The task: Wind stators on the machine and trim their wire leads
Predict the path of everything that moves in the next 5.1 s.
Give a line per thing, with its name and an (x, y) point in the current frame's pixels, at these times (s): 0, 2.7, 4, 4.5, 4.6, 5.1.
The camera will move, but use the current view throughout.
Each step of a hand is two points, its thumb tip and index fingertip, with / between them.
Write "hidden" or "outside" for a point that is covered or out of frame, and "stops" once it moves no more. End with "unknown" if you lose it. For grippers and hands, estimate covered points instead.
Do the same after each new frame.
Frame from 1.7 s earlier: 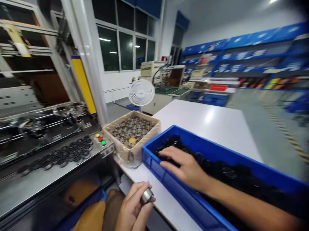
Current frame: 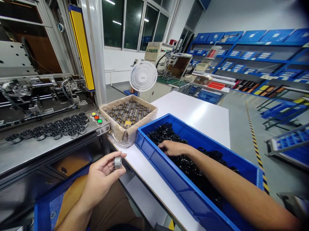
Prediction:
steel stator core: (118, 162) outside stops
steel stator core: hidden hidden (125, 157) (140, 169) (141, 170) (142, 173)
right hand: (161, 156)/(158, 154) (163, 154)/(161, 157) (163, 141)/(161, 138) (149, 178)/(147, 165) (147, 179)/(147, 166) (150, 180)/(148, 170)

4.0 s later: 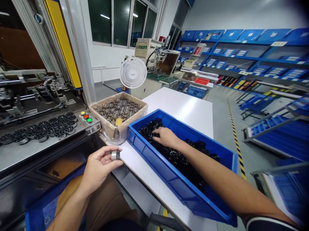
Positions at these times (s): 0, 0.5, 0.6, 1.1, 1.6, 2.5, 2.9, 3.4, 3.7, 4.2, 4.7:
steel stator core: (115, 155) (129, 165) (131, 166) (131, 168) (132, 169) (133, 172) (118, 159) (109, 166) (113, 168) (131, 173) (129, 173)
black plastic end cap: hidden (136, 166) (137, 167) (137, 170) (136, 171) (138, 173) (118, 155) (106, 168) hidden hidden hidden
left hand: (123, 163)/(119, 150) (135, 177)/(133, 156) (137, 178)/(135, 157) (139, 181)/(136, 159) (139, 182)/(137, 160) (141, 185)/(138, 161) (118, 160)/(121, 150) (116, 173)/(115, 157) (121, 177)/(120, 158) (140, 187)/(136, 163) (139, 186)/(135, 162)
right hand: (153, 136)/(152, 134) (138, 173)/(134, 161) (137, 173)/(135, 162) (139, 174)/(136, 165) (140, 178)/(137, 166) (139, 183)/(135, 167) (144, 142)/(141, 140) (151, 140)/(149, 141) (149, 137)/(146, 136) (141, 173)/(136, 168) (137, 182)/(134, 167)

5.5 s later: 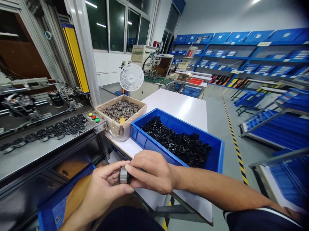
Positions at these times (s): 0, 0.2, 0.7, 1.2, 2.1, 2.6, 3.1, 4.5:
steel stator core: (124, 175) (78, 206) outside outside hidden hidden hidden hidden
black plastic end cap: (128, 176) (103, 189) (12, 160) (40, 149) hidden hidden hidden hidden
left hand: (134, 188)/(131, 162) (104, 198)/(107, 167) outside unknown
right hand: (132, 187)/(125, 170) (102, 207)/(96, 186) (24, 166)/(23, 163) (32, 152)/(27, 150) outside unknown

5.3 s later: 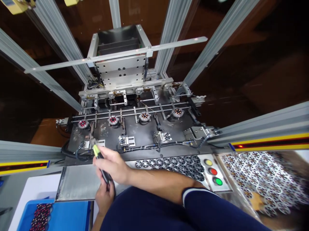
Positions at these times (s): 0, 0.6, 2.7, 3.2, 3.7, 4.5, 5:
green and black wire cutters: (98, 154) (143, 133) (166, 174) hidden hidden (119, 177) (119, 177)
left hand: (112, 181)/(109, 178) (112, 180)/(109, 176) (118, 182)/(117, 182) (123, 186)/(123, 186) (114, 191)/(112, 190) (85, 131)/(84, 124) (86, 129)/(86, 124)
right hand: (96, 158)/(96, 153) (143, 132)/(141, 129) (182, 184)/(163, 167) unknown

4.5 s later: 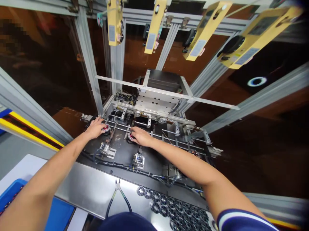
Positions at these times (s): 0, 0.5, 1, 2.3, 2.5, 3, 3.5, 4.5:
red wound stator: (104, 128) (105, 128) (105, 128) (93, 181) stops
red wound stator: (131, 135) (132, 135) (133, 134) (100, 184) stops
copper wound stator: (162, 144) (162, 144) (162, 144) (162, 144) (162, 141) (161, 141) (169, 140) (82, 201)
copper wound stator: (194, 153) (194, 153) (194, 153) (195, 150) (191, 149) (190, 149) (191, 150) (169, 160)
left hand: (106, 131)/(107, 125) (106, 130)/(108, 126) (108, 128)/(109, 123) (157, 146)/(160, 139) (162, 145)/(164, 140) (161, 144)/(164, 140) (174, 147)/(170, 146) (87, 204)/(85, 203)
right hand: (131, 140)/(130, 135) (131, 140)/(129, 135) (131, 137)/(131, 135) (198, 152)/(197, 148) (196, 153)/(195, 148) (194, 153)/(193, 148) (192, 152)/(191, 148) (171, 173)/(165, 170)

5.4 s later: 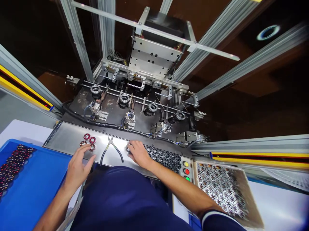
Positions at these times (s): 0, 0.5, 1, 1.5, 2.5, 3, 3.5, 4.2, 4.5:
steel stator core: (129, 148) (105, 154) (105, 158) (103, 165) hidden hidden (80, 94) (99, 86) (99, 86)
black-capped unwound stator: hidden hidden hidden hidden hidden hidden hidden (137, 144) (132, 148)
left hand: (95, 156)/(92, 149) (99, 149)/(108, 141) (104, 164)/(106, 150) (98, 172)/(107, 153) (80, 142)/(77, 139) unknown
right hand: (128, 154)/(126, 149) (105, 164)/(102, 151) (110, 158)/(103, 161) (102, 169)/(103, 175) unknown

